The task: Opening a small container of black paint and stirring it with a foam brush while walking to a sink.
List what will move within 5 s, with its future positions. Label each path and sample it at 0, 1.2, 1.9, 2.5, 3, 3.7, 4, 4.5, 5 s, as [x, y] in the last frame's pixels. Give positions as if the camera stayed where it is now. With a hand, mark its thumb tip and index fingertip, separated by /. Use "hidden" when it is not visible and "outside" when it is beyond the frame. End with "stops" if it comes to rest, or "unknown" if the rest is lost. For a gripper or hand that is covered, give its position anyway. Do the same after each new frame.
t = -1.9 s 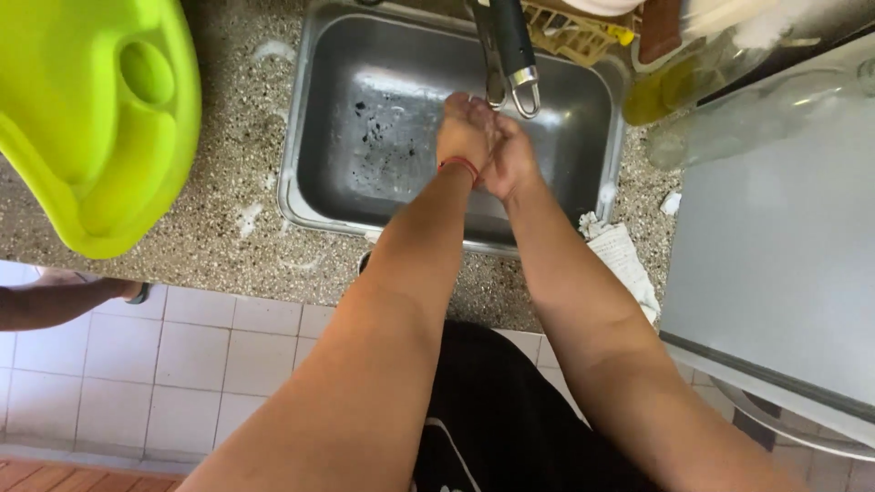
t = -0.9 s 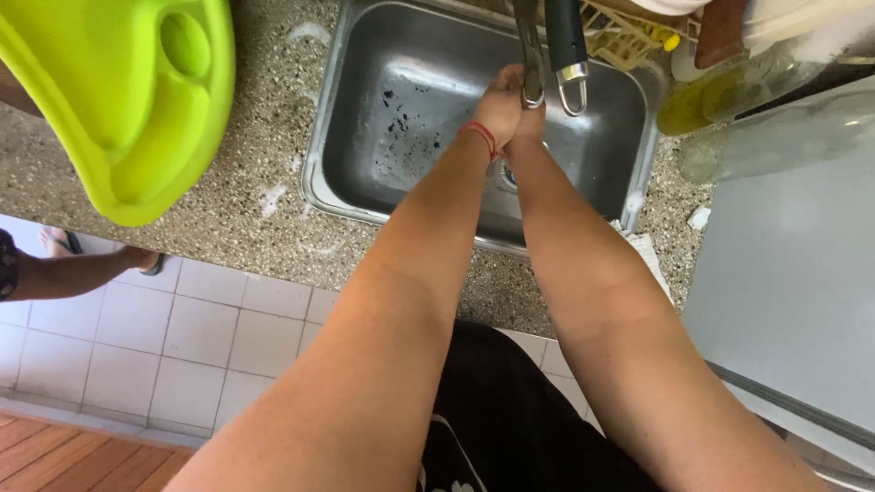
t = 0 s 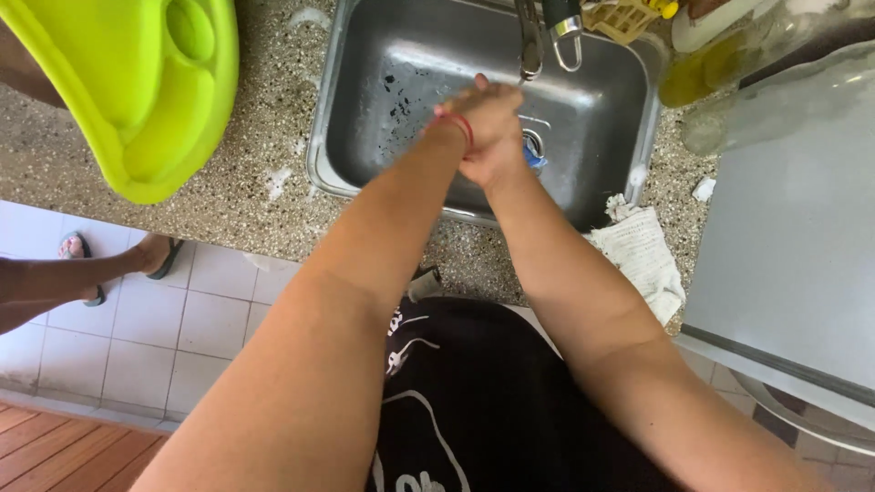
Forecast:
small black paint container with white flip lid: hidden [410, 232] [410, 232] [404, 229] [440, 240] [541, 272] [525, 268] [503, 267] [542, 288]
gray foam brush with black handle: [424, 283] [424, 283] [424, 283] [424, 283] [491, 271] [651, 340] [621, 313] [584, 307] [618, 350]
white cloth: [640, 260] [640, 260] [640, 260] [640, 260] [640, 260] [640, 260] [630, 241] [643, 253] [539, 255]
left hand: [515, 95]/[505, 89] [340, 181]/[388, 135] [367, 232]/[391, 180] [415, 259]/[408, 208] [465, 271]/[437, 221] [559, 300]/[529, 244] [550, 296]/[517, 249] [520, 294]/[493, 244] [546, 315]/[539, 259]
right hand: [480, 92]/[479, 106] [519, 205]/[510, 170] [565, 87]/[573, 66] [559, 25]/outside [610, 172]/[602, 129] [626, 268]/[622, 223] [614, 291]/[618, 254] [651, 283]/[653, 247] [493, 290]/[485, 255]

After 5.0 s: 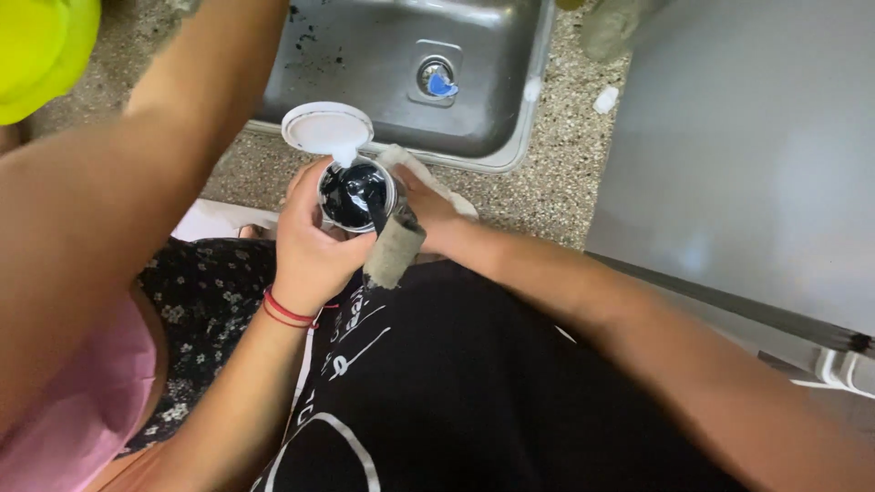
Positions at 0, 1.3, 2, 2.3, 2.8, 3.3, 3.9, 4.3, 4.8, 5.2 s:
small black paint container with white flip lid: [355, 194] [457, 190] [460, 183] [474, 183] [479, 171] [481, 163] [478, 158] [480, 154] [459, 119] [448, 112]
gray foam brush with black handle: [391, 241] [516, 261] [504, 230] [521, 222] [520, 202] [511, 203] [485, 193] [512, 173] [502, 166] [465, 146]
white cloth: [427, 183] [504, 228] stops
left hand: [371, 224]/[347, 162] [477, 216]/[442, 165] [476, 207]/[454, 152] [490, 201]/[467, 147] [507, 199]/[476, 138] [507, 193]/[478, 128] [508, 188]/[479, 126] [506, 186]/[478, 117] [494, 159]/[447, 83] [490, 160]/[445, 67]
right hand: [380, 222]/[371, 186] [483, 262]/[476, 230] [491, 213]/[487, 196] [494, 199]/[494, 186] [490, 184]/[496, 173] [502, 184]/[502, 174] [480, 182]/[472, 173] [496, 160]/[496, 146] [494, 135]/[514, 138] [477, 106]/[497, 111]

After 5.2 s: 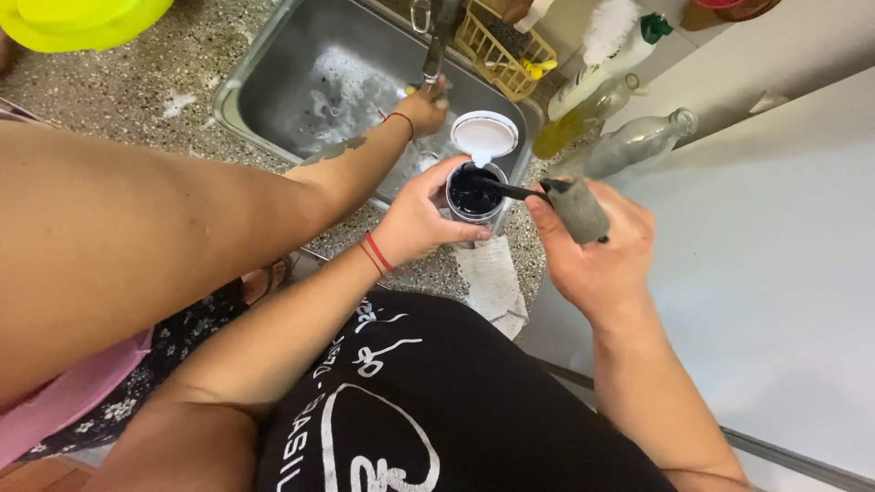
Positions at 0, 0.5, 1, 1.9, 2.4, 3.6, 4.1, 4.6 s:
small black paint container with white flip lid: [474, 191] [467, 200] [463, 192] [464, 198] [467, 227] [555, 298] [549, 313] [558, 333]
gray foam brush with black handle: [565, 204] [518, 212] [497, 221] [530, 219] [524, 274] [648, 349] [627, 376] [628, 400]
left hand: [496, 236]/[481, 161] [484, 239]/[472, 166] [476, 224]/[465, 162] [482, 231]/[457, 163] [477, 257]/[462, 193] [565, 321]/[553, 266] [552, 339]/[555, 282] [567, 367]/[569, 304]
right hand: [534, 190]/[544, 197] [497, 202]/[511, 205] [484, 219]/[489, 217] [508, 207]/[518, 214] [495, 248]/[498, 254] [611, 335]/[619, 338] [608, 351]/[606, 359] [593, 372]/[598, 379]

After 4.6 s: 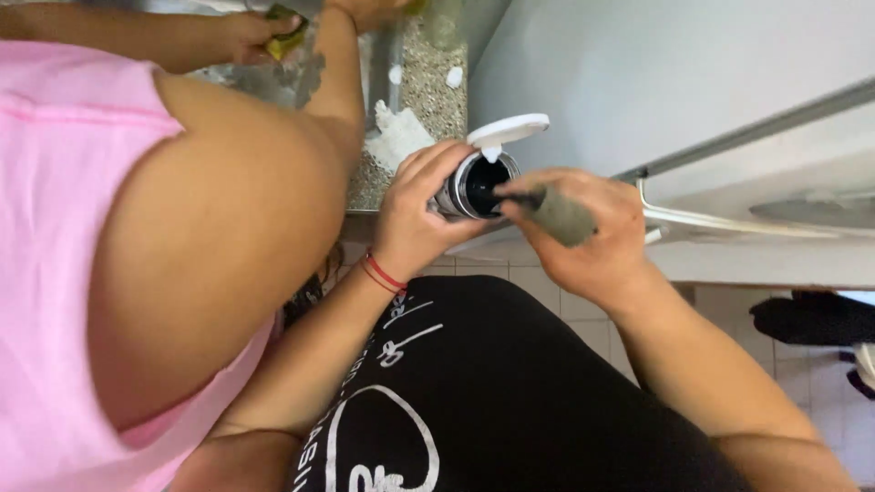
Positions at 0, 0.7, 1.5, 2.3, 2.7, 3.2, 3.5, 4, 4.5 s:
small black paint container with white flip lid: [480, 186] [491, 200] [485, 202] [487, 185] [485, 184] [477, 185] [478, 187] [498, 200] [502, 231]
gray foam brush with black handle: [552, 210] [555, 213] [546, 227] [552, 177] [563, 184] [531, 190] [523, 205] [582, 225] [623, 251]
left hand: [506, 220]/[476, 147] [516, 229]/[488, 158] [509, 231]/[482, 159] [504, 218]/[485, 146] [503, 216]/[482, 143] [497, 215]/[476, 148] [496, 216]/[472, 152] [511, 229]/[491, 158] [509, 276]/[497, 186]
right hand: [507, 197]/[513, 203] [530, 200]/[538, 213] [516, 210]/[519, 215] [499, 185]/[529, 172] [514, 176]/[524, 165] [495, 185]/[497, 176] [503, 196]/[496, 189] [536, 222]/[538, 203] [562, 245]/[572, 229]

